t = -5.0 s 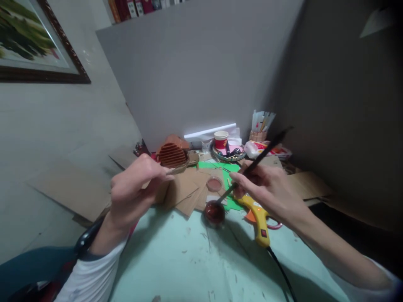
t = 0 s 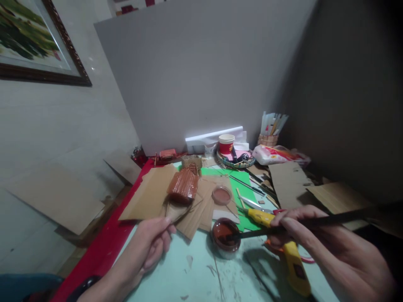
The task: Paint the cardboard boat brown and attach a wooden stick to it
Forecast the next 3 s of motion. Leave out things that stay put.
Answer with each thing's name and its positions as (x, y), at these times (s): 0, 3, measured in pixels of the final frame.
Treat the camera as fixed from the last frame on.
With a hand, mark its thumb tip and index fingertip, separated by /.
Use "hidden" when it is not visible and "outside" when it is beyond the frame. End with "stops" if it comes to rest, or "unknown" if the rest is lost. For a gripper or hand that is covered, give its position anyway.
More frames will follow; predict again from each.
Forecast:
cardboard boat: (183, 190) (197, 197)
left hand: (171, 216)/(174, 235) (190, 234)/(188, 253)

